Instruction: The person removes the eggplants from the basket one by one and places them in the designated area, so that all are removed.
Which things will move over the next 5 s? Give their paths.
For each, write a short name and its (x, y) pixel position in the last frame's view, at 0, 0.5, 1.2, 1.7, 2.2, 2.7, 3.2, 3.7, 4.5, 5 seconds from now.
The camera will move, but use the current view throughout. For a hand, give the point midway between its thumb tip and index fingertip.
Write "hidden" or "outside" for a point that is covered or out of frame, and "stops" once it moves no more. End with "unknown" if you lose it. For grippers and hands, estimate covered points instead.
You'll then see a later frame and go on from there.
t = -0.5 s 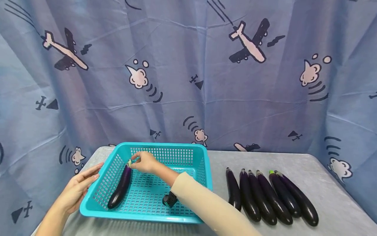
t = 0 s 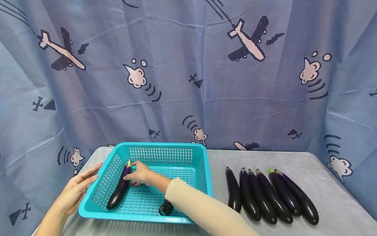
purple eggplant with pale green stem: (121, 187) (119, 189) (118, 189) (120, 188) (122, 184) (127, 179) (136, 170) (141, 167) (142, 169) (151, 171)
right hand: (134, 171) (131, 174) (127, 174) (127, 171) (128, 167) (131, 164) (140, 155) (145, 152) (146, 153) (156, 153)

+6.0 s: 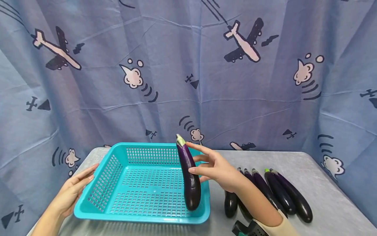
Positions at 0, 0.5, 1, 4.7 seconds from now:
purple eggplant with pale green stem: (190, 174) (212, 178) (242, 181) (307, 198)
right hand: (193, 155) (217, 156) (247, 160) (311, 187)

